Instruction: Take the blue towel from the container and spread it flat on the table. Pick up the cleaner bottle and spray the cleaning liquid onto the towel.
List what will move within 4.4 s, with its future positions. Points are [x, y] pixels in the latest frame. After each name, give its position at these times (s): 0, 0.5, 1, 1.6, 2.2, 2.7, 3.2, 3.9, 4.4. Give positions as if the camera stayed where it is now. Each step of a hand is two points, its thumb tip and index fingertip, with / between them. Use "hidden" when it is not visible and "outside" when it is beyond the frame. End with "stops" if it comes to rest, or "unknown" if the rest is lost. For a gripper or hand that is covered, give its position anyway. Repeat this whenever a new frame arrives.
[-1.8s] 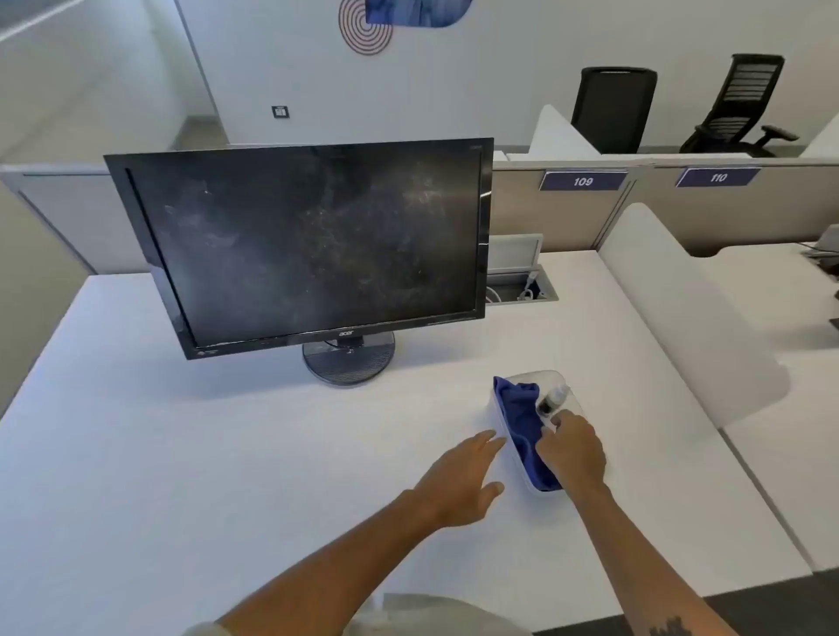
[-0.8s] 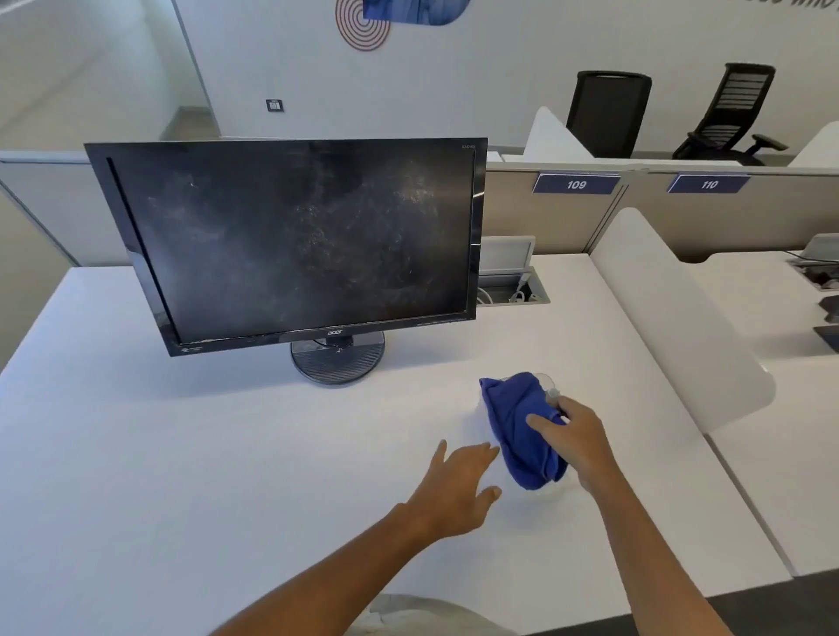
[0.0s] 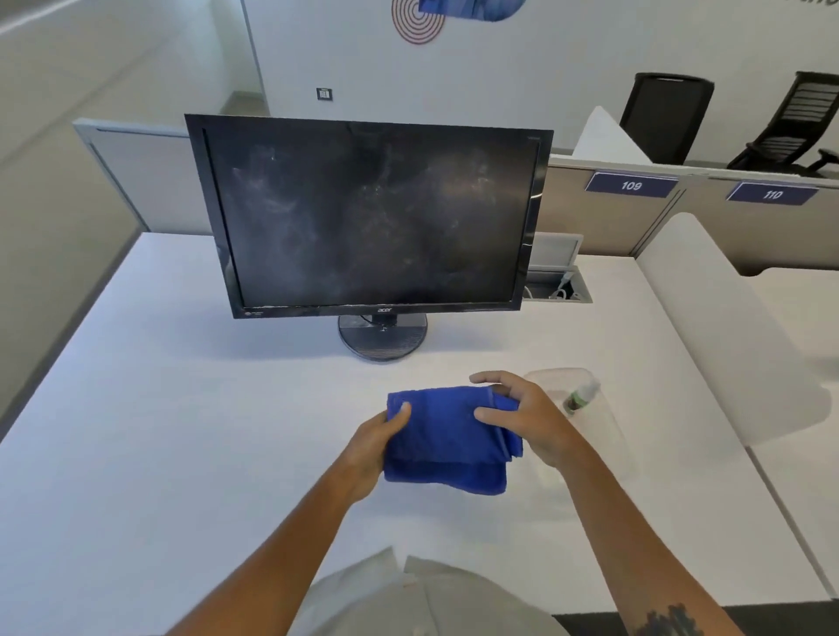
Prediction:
blue towel: [448, 438] [431, 451] stops
small white cleaner spray bottle: [581, 396] [581, 396] [576, 394] [579, 403] [560, 371] [468, 409] [450, 430] [463, 443] [471, 462]
left hand: [411, 406]/[424, 413] [374, 451]/[370, 422] [429, 439]/[429, 406] [537, 482]/[547, 437] [535, 435]/[520, 380] [471, 435]/[462, 414] [441, 456]/[442, 426] [455, 471]/[457, 444] [433, 487]/[443, 484]
right hand: [476, 410]/[473, 380] [473, 426]/[483, 400] [565, 390]/[568, 376] [590, 406]/[587, 393] [566, 355]/[583, 341] [464, 379]/[484, 381] [461, 404]/[454, 387] [473, 401]/[445, 400] [470, 415]/[453, 438]

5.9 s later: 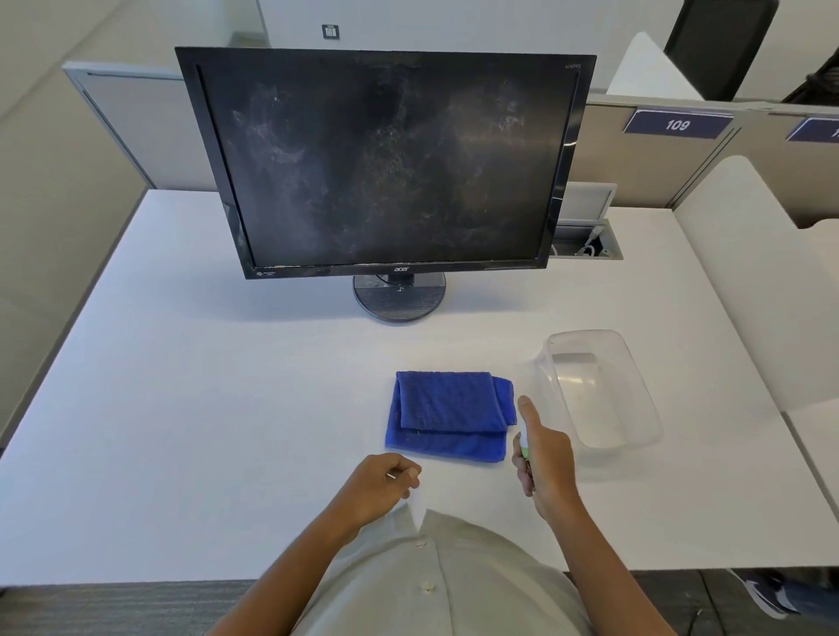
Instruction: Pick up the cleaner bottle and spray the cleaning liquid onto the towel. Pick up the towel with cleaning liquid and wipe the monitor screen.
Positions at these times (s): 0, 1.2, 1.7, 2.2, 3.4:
small white cleaner spray bottle: [526, 445] [553, 436] [549, 445] [554, 443] [541, 447]
left hand: [412, 472]/[420, 474] [545, 459]/[545, 421] [552, 461]/[550, 425] [543, 454]/[540, 417] [407, 394]/[402, 364]
right hand: [525, 400]/[524, 451] [541, 442]/[549, 426] [545, 442]/[550, 431] [547, 442]/[568, 418] [492, 409]/[475, 378]

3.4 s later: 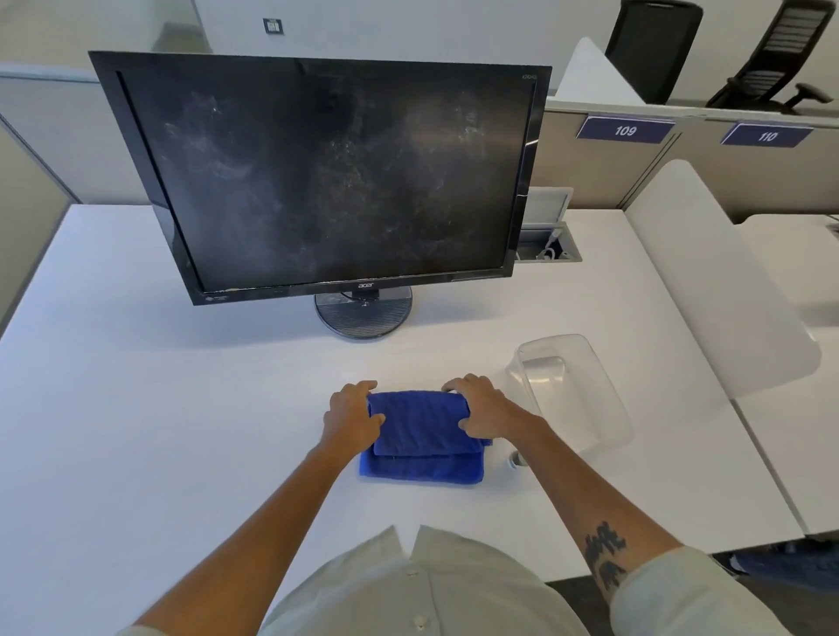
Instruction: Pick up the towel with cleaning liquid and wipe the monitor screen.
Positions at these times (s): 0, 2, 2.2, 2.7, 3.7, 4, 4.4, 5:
blue towel: [423, 435] hidden [499, 225] [485, 133] [468, 145] [305, 144] [219, 160] [244, 230]
left hand: [379, 415]/[372, 384] [394, 154]/[406, 136] [271, 21]/[276, 10] outside/[210, 56] outside/[210, 52] outside/[208, 51] outside/[208, 55] outside/[207, 54]

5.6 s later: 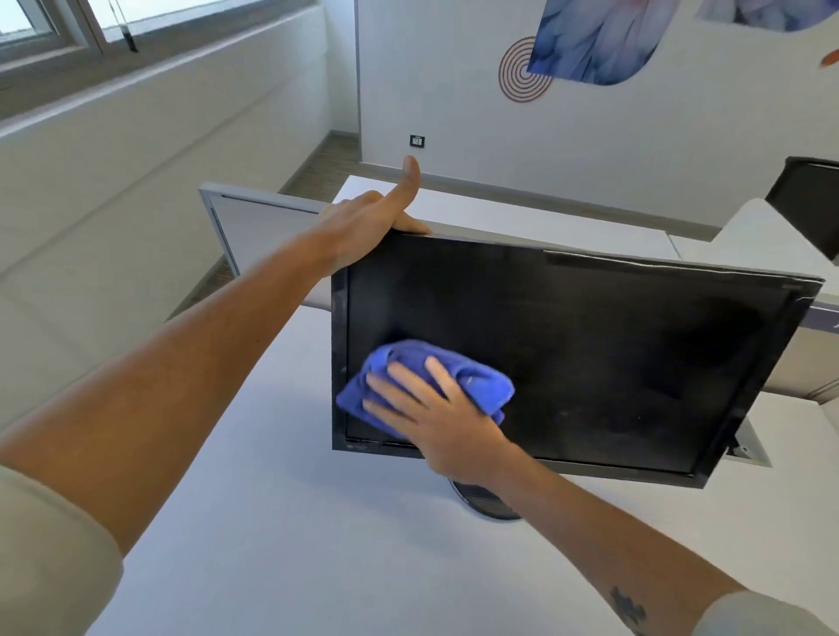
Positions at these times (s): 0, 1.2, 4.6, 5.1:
blue towel: [427, 387] [538, 434] [714, 411] [692, 449]
left hand: [416, 146]/[442, 232] [437, 164]/[442, 238] unknown
right hand: [420, 419]/[375, 386] [530, 461]/[484, 441] [692, 401]/[730, 372] [680, 452]/[709, 427]

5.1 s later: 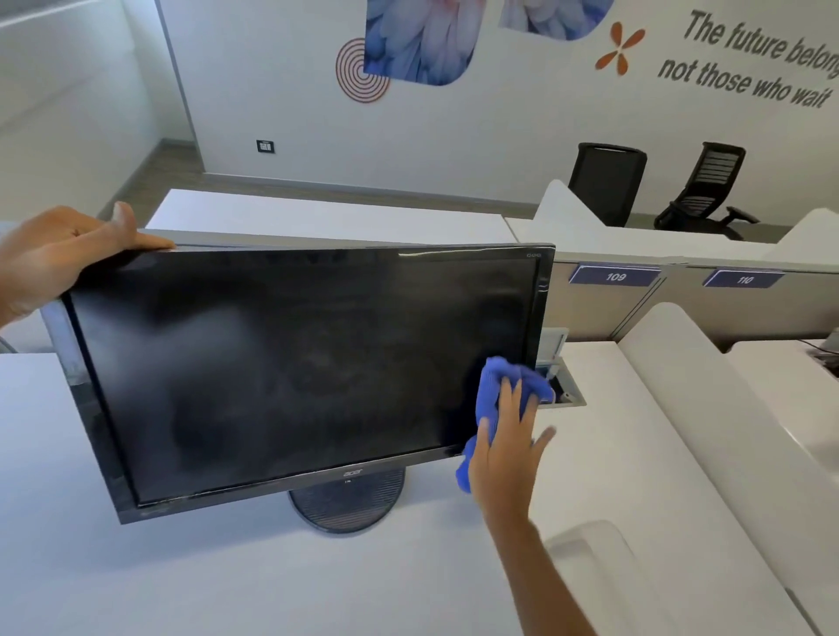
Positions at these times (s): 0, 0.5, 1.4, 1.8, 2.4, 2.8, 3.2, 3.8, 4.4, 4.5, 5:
blue towel: [501, 412] [503, 350] [187, 332] [161, 378] [221, 512] [231, 522] [293, 516] [460, 488] [531, 475] [530, 474] [499, 478]
right hand: [491, 418]/[512, 389] [502, 340]/[533, 311] [133, 357]/[140, 289] [125, 428]/[83, 373] [154, 580]/[150, 542] [157, 559]/[161, 519] [223, 523]/[231, 481] [411, 497]/[430, 434] [504, 462]/[511, 425] [510, 464]/[510, 431] [477, 482]/[466, 450]

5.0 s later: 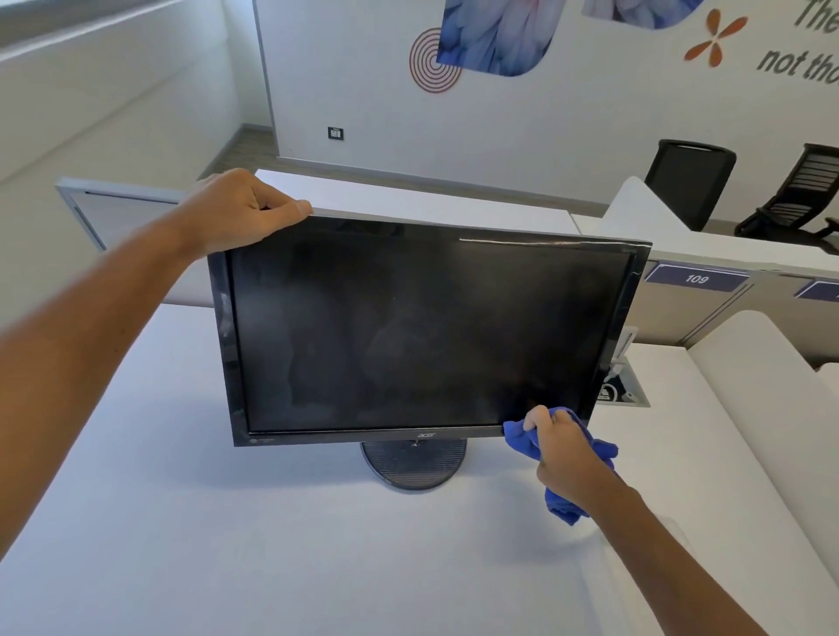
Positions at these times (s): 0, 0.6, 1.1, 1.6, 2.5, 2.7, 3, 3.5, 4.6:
blue towel: [564, 459] [475, 465] [398, 468] [325, 466] [257, 455] [264, 467] [292, 467] [448, 457] [566, 457]
left hand: [311, 201]/[310, 215] [318, 206]/[310, 223] [313, 206]/[293, 232] [305, 207]/[276, 242] [302, 207]/[262, 243] [301, 206]/[254, 238] [299, 206]/[249, 238] [299, 207]/[273, 239] [301, 211]/[268, 248]
right hand: [541, 460]/[531, 429] [444, 463]/[438, 436] [354, 472]/[355, 433] [271, 485]/[274, 449] [230, 466]/[239, 421] [227, 485]/[242, 440] [246, 486]/[250, 444] [417, 464]/[426, 418] [556, 459]/[557, 428]

